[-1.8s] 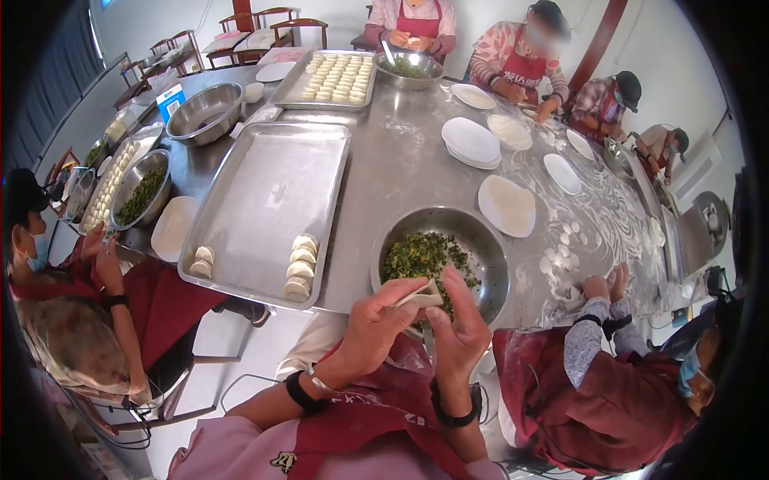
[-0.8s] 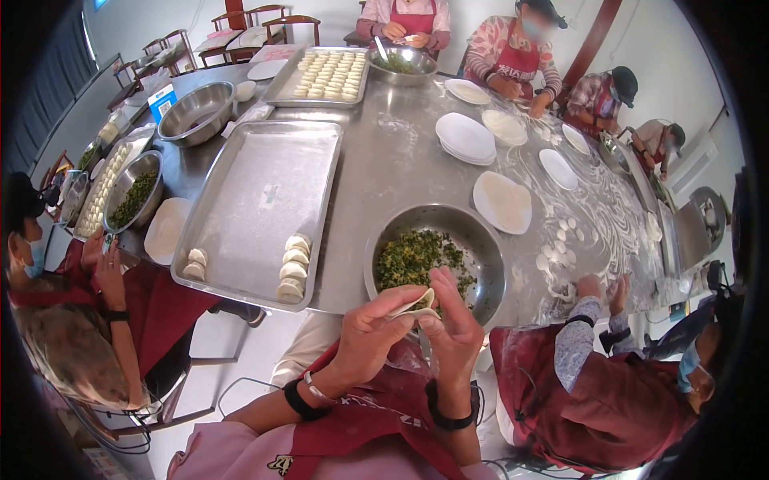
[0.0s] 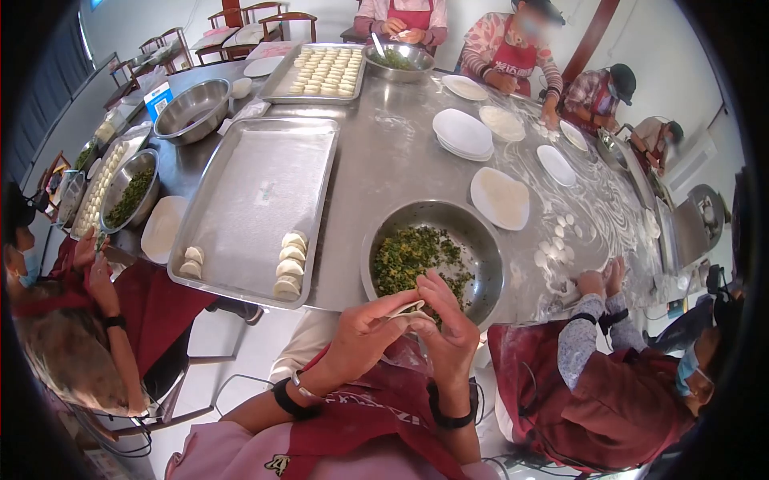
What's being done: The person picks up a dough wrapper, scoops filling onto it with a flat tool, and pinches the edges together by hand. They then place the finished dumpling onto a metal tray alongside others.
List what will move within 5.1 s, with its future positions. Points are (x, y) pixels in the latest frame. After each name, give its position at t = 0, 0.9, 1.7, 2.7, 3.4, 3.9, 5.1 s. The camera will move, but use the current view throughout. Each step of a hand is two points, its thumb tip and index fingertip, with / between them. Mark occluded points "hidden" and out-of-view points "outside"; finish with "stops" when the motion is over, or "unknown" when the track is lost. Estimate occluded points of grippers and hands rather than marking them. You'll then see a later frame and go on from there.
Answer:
filled dumpling: (412, 311) (407, 309) (401, 313) (411, 324) (412, 318) (409, 321) (396, 333)
left hand: (405, 320)/(414, 293) (403, 321)/(409, 289) (399, 325)/(407, 286) (411, 335)/(420, 306) (398, 311)/(422, 297) (391, 318)/(416, 292) (385, 311)/(416, 316)
right hand: (411, 317)/(420, 297) (412, 314)/(416, 299) (403, 318)/(409, 309) (407, 328)/(410, 312) (411, 320)/(418, 289) (406, 327)/(421, 299) (395, 336)/(398, 327)

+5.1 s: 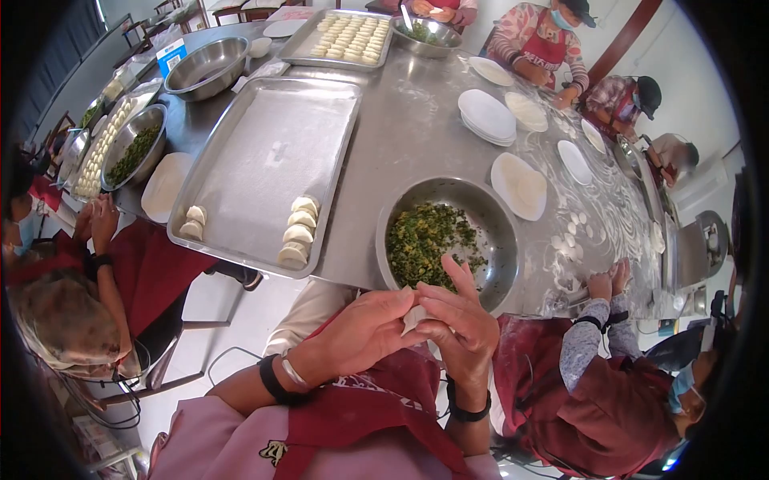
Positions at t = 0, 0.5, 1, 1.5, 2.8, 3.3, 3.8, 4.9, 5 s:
filled dumpling: (416, 316) (418, 307) (404, 306) (402, 316) (392, 299) (302, 179) (309, 186) stops
left hand: (406, 290)/(437, 298) (419, 306)/(440, 294) (401, 320)/(420, 290) (403, 323)/(415, 313) (394, 297)/(410, 281) (298, 183)/(308, 170) (304, 186)/(314, 179) (373, 279)/(377, 262) (382, 279)/(384, 268)
right hand: (415, 319)/(420, 310) (420, 313)/(424, 305) (406, 306)/(411, 300) (399, 312)/(402, 305) (430, 308)/(433, 280) (523, 332)/(515, 319) (522, 328)/(510, 321) (493, 303)/(483, 313) (502, 300)/(491, 312)

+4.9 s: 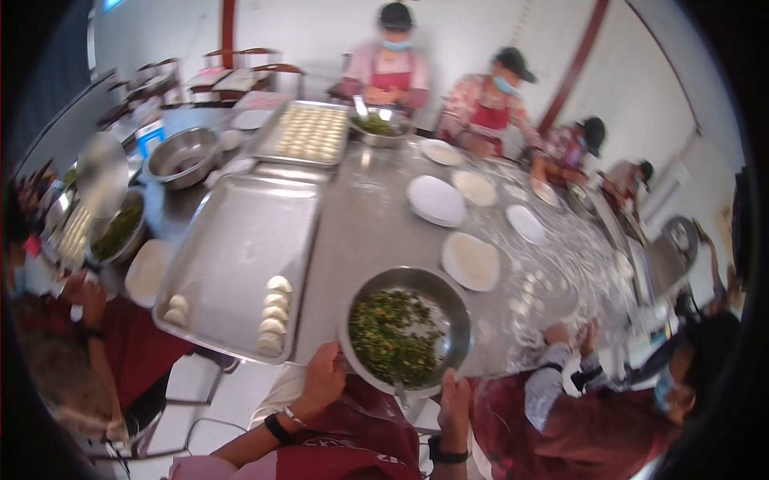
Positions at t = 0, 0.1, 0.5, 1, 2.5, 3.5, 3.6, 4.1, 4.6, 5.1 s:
flat metal filling spatula: (400, 394) (400, 394) (400, 394) (400, 394) (400, 394) (400, 394) (400, 394) (411, 381) (422, 369) (439, 337)
round dough wrapper for one dumpling: hidden hidden hidden hidden (436, 279) (309, 359) (308, 361) (328, 378) (344, 371) (350, 352)
small stack of dough wrappers: hidden (481, 260) (481, 260) (479, 256) (429, 254) (316, 342) stops
left hand: (341, 361)/(343, 346) (348, 360)/(350, 351) (355, 355)/(357, 341) (355, 357)/(359, 341) (346, 353)/(347, 346) (306, 365)/(318, 369) (306, 368)/(317, 374) (326, 392)/(320, 393) (328, 360)/(342, 353) (336, 344)/(349, 338)
right hand: (450, 369)/(443, 379) (460, 366)/(452, 377) (489, 321)/(482, 322) (482, 272)/(489, 274) (436, 256)/(437, 251) (341, 334)/(331, 318) (373, 347)/(360, 332) (391, 398)/(386, 385) (426, 366)/(429, 358) (446, 309)/(445, 309)

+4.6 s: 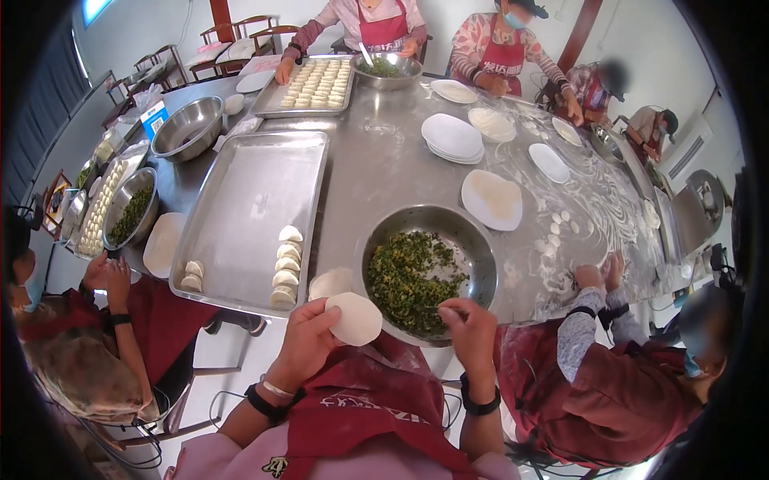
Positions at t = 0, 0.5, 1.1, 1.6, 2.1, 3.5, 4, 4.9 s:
flat metal filling spatula: (442, 316) (462, 281) (435, 263) (445, 266) (422, 300) (443, 293) (445, 302) (409, 333)
round dough wrapper for one dumpling: (353, 319) (362, 300) (363, 293) (378, 270) (387, 265) (395, 296) (396, 300) (392, 303)
left hand: (336, 309)/(352, 300) (347, 291)/(361, 283) (346, 283)/(365, 276) (366, 260)/(380, 247) (371, 250)/(389, 244) (378, 274)/(404, 276) (376, 272)/(406, 279) (373, 284)/(397, 282)
right hand: (445, 312)/(449, 303) (467, 249)/(466, 249) (452, 261)/(449, 259) (459, 263)/(456, 262) (425, 298)/(426, 291) (468, 287)/(462, 283) (471, 293)/(465, 291) (405, 361)/(412, 338)

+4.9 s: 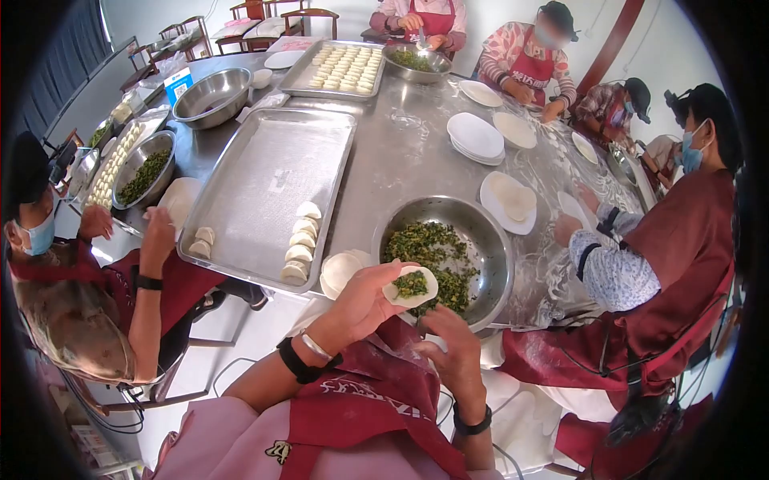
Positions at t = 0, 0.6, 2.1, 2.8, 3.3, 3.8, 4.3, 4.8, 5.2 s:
round dough wrapper for one dumpling: (411, 286) (418, 303) (420, 295) (420, 297) (424, 301) (423, 304) (426, 291) (424, 298) (418, 302)
left hand: (395, 265)/(418, 266) (432, 312)/(441, 288) (422, 301)/(430, 276) (421, 304)/(430, 284) (416, 303)/(425, 281) (422, 310)/(430, 278) (422, 307)/(428, 276) (422, 310)/(430, 281) (422, 315)/(433, 282)
right hand: (416, 346)/(426, 324) (435, 302)/(436, 297) (428, 299)/(439, 279) (429, 300)/(436, 291) (424, 306)/(430, 290) (425, 310)/(428, 293) (431, 301)/(436, 289) (426, 301)/(439, 276) (417, 308)/(422, 298)

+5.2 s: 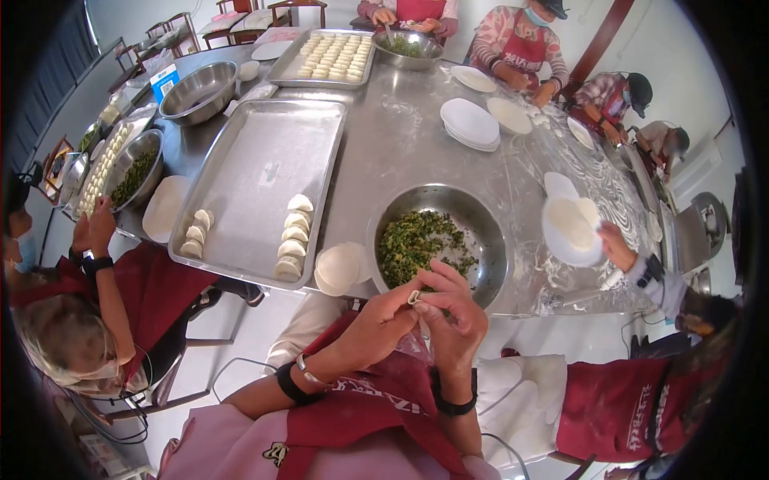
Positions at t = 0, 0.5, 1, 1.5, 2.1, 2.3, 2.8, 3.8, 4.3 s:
round dough wrapper for one dumpling: (416, 299) (414, 314) (416, 311) (416, 311) (416, 300) (417, 300) (415, 304) (403, 326) (407, 306)
left hand: (421, 312)/(430, 277) (418, 325)/(433, 289) (424, 321)/(433, 295) (417, 317)/(426, 293) (405, 300)/(427, 274) (400, 298)/(424, 273) (400, 300)/(428, 279) (392, 298)/(426, 306) (389, 292)/(423, 295)
right hand: (415, 305)/(420, 294) (408, 319)/(414, 302) (408, 321)/(415, 298) (412, 309)/(417, 286) (412, 291)/(420, 265) (418, 303)/(430, 280) (425, 300)/(431, 288) (401, 332)/(404, 316) (411, 311)/(414, 304)

